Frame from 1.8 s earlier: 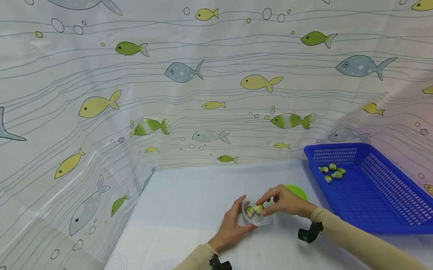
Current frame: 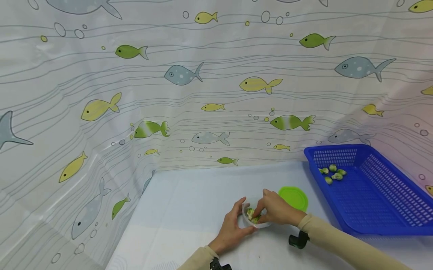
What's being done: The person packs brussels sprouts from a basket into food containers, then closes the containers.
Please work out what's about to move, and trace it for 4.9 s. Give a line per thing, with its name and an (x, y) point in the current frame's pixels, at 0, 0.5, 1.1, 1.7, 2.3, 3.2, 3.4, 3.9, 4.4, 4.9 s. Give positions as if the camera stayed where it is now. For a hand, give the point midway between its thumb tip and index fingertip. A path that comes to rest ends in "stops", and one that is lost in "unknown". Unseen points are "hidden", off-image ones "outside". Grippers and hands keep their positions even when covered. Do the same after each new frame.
right hand: (251, 223) (250, 223) (250, 223) (264, 199) (313, 161) (336, 174) (337, 176) stops

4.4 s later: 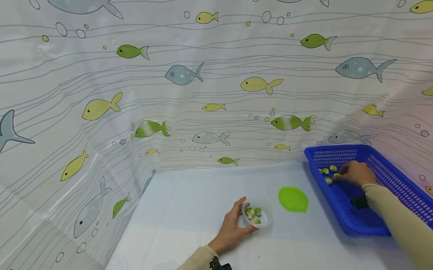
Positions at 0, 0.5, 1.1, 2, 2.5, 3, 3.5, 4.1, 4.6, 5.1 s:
brussels sprout: (337, 177) (337, 176) (336, 172) (322, 162) (307, 161) (294, 164) (285, 167) (269, 183) (262, 200) (262, 207)
right hand: (337, 178) (336, 178) (333, 174) (320, 162) (306, 161) (292, 165) (285, 169) (267, 185) (261, 202) (260, 209)

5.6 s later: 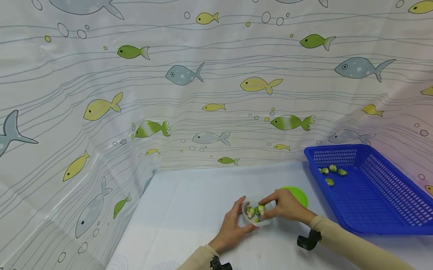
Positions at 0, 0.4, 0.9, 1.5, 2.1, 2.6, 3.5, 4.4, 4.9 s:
right hand: (258, 212) (256, 214) (257, 217) (257, 217) (258, 218) (259, 218) (267, 200) (322, 163) (340, 169)

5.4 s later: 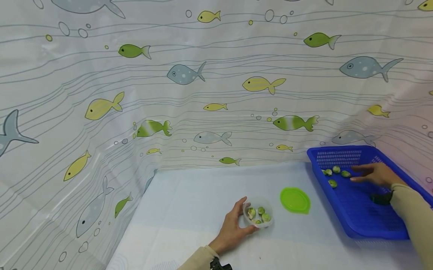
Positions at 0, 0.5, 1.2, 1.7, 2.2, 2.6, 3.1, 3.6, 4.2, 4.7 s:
brussels sprout: (346, 174) (346, 174) (346, 174) (345, 173) (346, 169) (342, 160) (330, 158) (311, 160) (290, 168) (273, 185)
right hand: (351, 174) (348, 176) (346, 177) (345, 177) (344, 171) (340, 160) (329, 158) (309, 161) (288, 170) (270, 187)

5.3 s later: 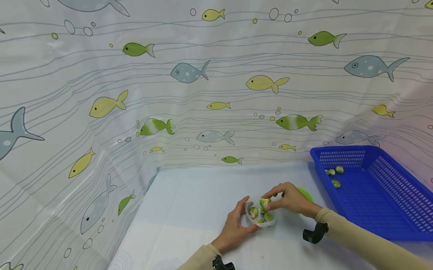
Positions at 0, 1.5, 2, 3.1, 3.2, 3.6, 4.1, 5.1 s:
brussels sprout: (265, 202) (259, 214) stops
right hand: (260, 204) (256, 216) (255, 215) (268, 197) (273, 189) (301, 164) (328, 166) (336, 184)

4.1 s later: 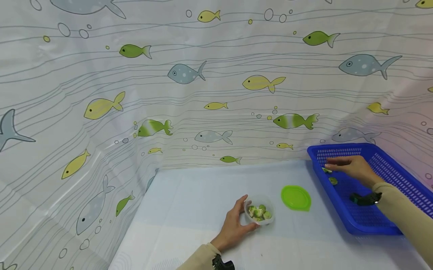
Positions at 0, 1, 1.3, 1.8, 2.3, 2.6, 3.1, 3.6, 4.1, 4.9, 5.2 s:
brussels sprout: (333, 181) (333, 181) (333, 181) (333, 180) (333, 180) (332, 177) (330, 172) (329, 165) (320, 161) (290, 176) (279, 185)
right hand: (325, 163) (333, 182) (333, 183) (332, 183) (331, 182) (330, 179) (328, 173) (330, 165) (321, 161) (290, 178) (278, 186)

